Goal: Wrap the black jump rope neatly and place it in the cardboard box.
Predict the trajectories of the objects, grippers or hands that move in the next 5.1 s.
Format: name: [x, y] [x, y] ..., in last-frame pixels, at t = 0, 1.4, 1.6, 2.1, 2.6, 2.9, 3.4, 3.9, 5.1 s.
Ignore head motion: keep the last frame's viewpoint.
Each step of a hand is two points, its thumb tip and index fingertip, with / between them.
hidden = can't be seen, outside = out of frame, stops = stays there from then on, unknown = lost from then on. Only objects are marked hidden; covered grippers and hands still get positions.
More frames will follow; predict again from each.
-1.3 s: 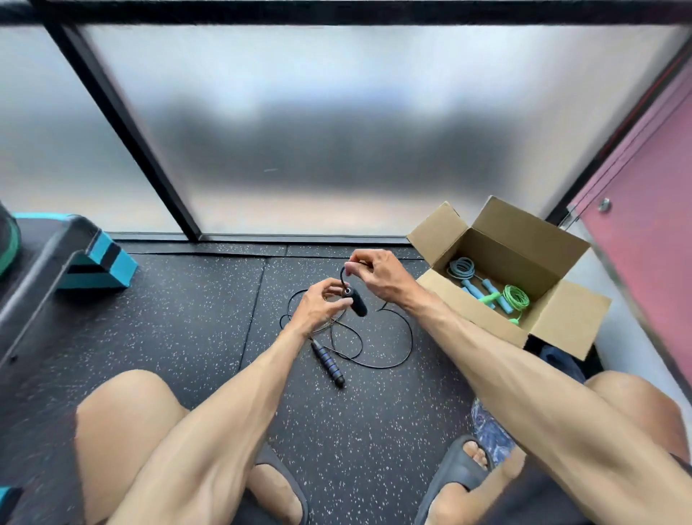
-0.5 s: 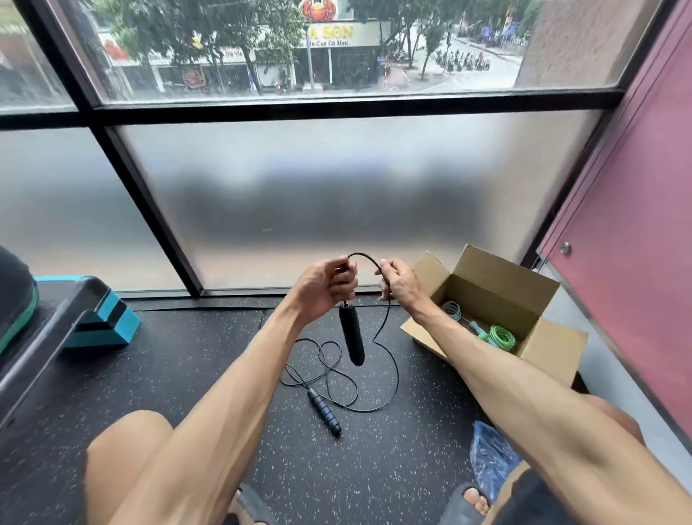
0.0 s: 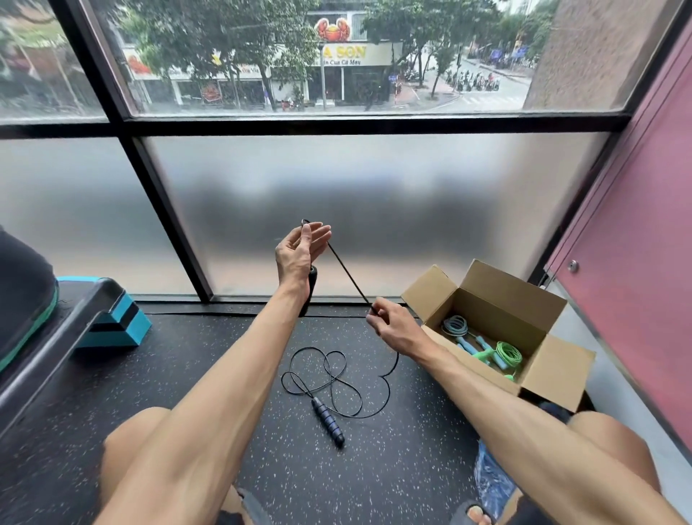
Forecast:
black jump rope: [357, 292] [348, 264] [337, 281] [338, 271] [339, 284] [330, 261] [325, 270] [329, 284] [323, 254]
left hand: [310, 227]/[323, 230] [326, 230]/[343, 235] [307, 222]/[323, 223] [328, 243]/[334, 259] [337, 241]/[331, 259] [312, 209]/[329, 216] [316, 219]/[322, 237] [336, 245]/[323, 266] [324, 228]/[326, 250]
right hand: [368, 316]/[372, 321] [365, 273]/[372, 275] [358, 297]/[364, 297] [350, 270]/[351, 275] [351, 233]/[359, 244] [349, 266]/[355, 271] [341, 274]/[342, 281] [338, 242]/[348, 247] [334, 241]/[333, 257]

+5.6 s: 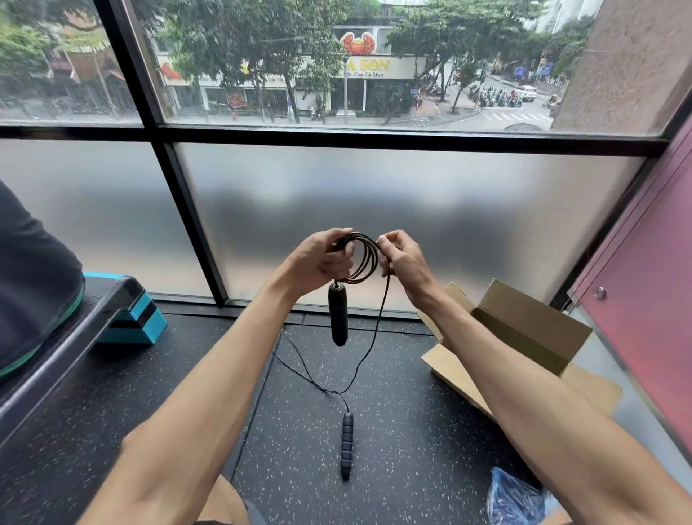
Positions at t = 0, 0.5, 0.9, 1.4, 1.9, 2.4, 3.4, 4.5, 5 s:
black jump rope: [353, 279] [338, 257] [348, 268] [351, 276] [334, 265] [343, 284] [332, 275] [354, 299] [342, 275]
left hand: [352, 232]/[351, 253] [336, 206]/[349, 212] [351, 254]/[352, 270] [343, 227]/[353, 249] [326, 213]/[343, 223] [347, 263]/[349, 285] [325, 230]/[336, 245] [350, 253]/[350, 271] [341, 233]/[352, 247]
right hand: [380, 239]/[380, 246] [362, 299]/[367, 302] [361, 265]/[360, 277] [385, 258]/[390, 261] [363, 303]/[367, 304] [364, 267]/[364, 278] [362, 310]/[368, 309] [380, 275]/[384, 280] [361, 318]/[367, 316]

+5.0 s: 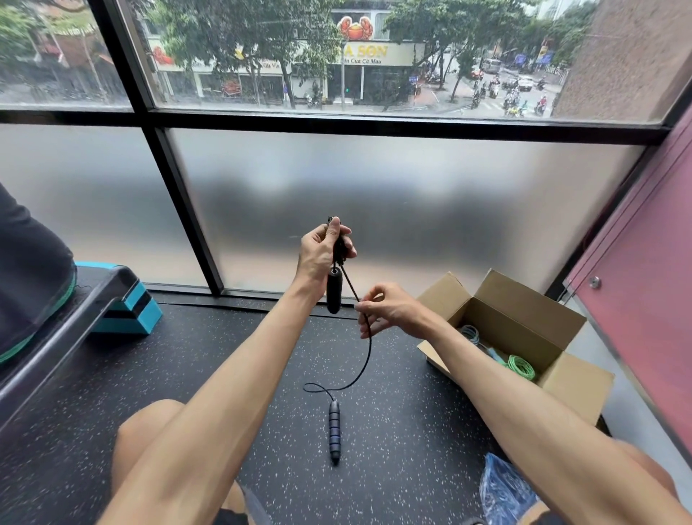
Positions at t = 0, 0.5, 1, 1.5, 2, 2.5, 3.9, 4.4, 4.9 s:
black jump rope: [338, 264] [334, 279] [350, 297] [354, 274] [321, 261] [343, 279] [334, 275] [351, 290] [352, 299]
left hand: [338, 221]/[349, 235] [345, 236]/[345, 253] [359, 258]/[351, 282] [343, 224]/[358, 245] [320, 217]/[333, 232] [345, 264]/[342, 287] [342, 229]/[347, 239] [352, 272]/[352, 294] [358, 249]/[348, 269]
right hand: [357, 307]/[364, 305] [356, 303]/[364, 308] [356, 252]/[365, 260] [374, 259]/[375, 274] [356, 311]/[361, 316] [355, 270]/[356, 279] [361, 312]/[366, 314] [358, 280]/[360, 283] [368, 255]/[371, 270]

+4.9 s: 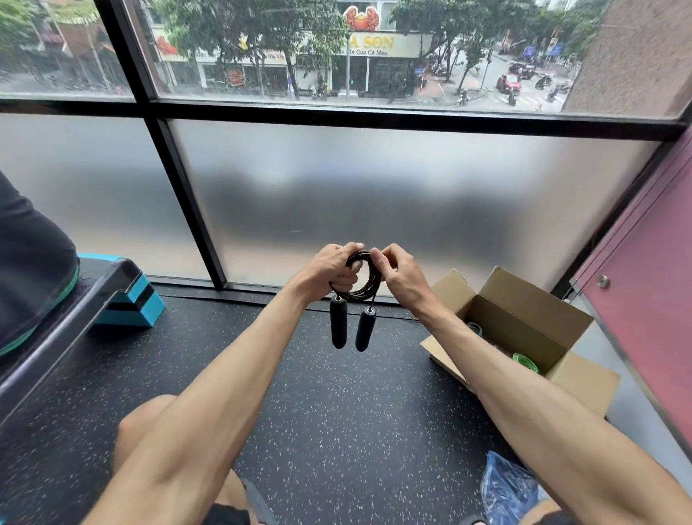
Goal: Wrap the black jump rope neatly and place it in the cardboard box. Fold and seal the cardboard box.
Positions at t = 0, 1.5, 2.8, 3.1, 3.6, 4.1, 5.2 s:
black jump rope: [356, 297] [457, 311] [428, 363] [375, 362] [350, 386] [367, 382] [375, 375]
cardboard box: [515, 342] [515, 342] [422, 360] [378, 378] stops
left hand: [363, 246]/[352, 266] [447, 266]/[464, 279] [407, 395]/[397, 388] [372, 420]/[361, 414] [339, 393]/[337, 375] [341, 402]/[343, 391] [318, 368]/[313, 365]
right hand: [373, 252]/[375, 267] [459, 294]/[444, 312] [433, 363]/[437, 369] [379, 361]/[387, 369] [353, 383]/[362, 391] [361, 381]/[368, 374] [447, 366]/[452, 364]

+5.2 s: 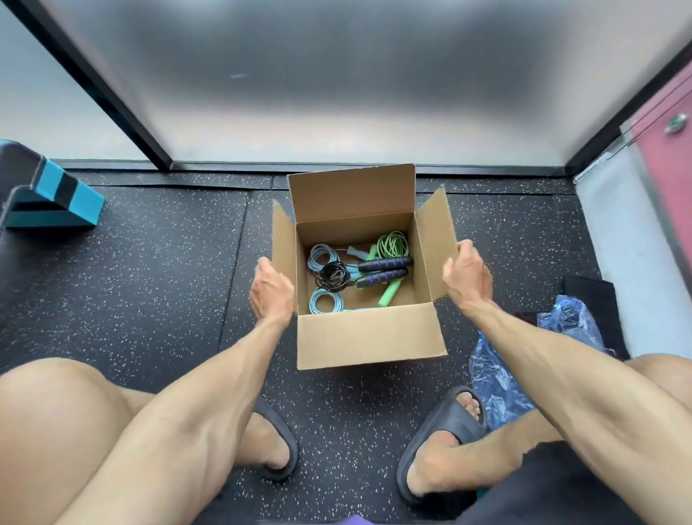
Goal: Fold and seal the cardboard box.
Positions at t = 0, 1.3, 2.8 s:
cardboard box: [361, 273] [359, 255] [356, 273]
left hand: [286, 273]/[279, 269] [337, 265]/[317, 251] [302, 263]/[302, 255]
right hand: [446, 258]/[453, 255] [420, 244]/[420, 250] [407, 272]/[405, 259]

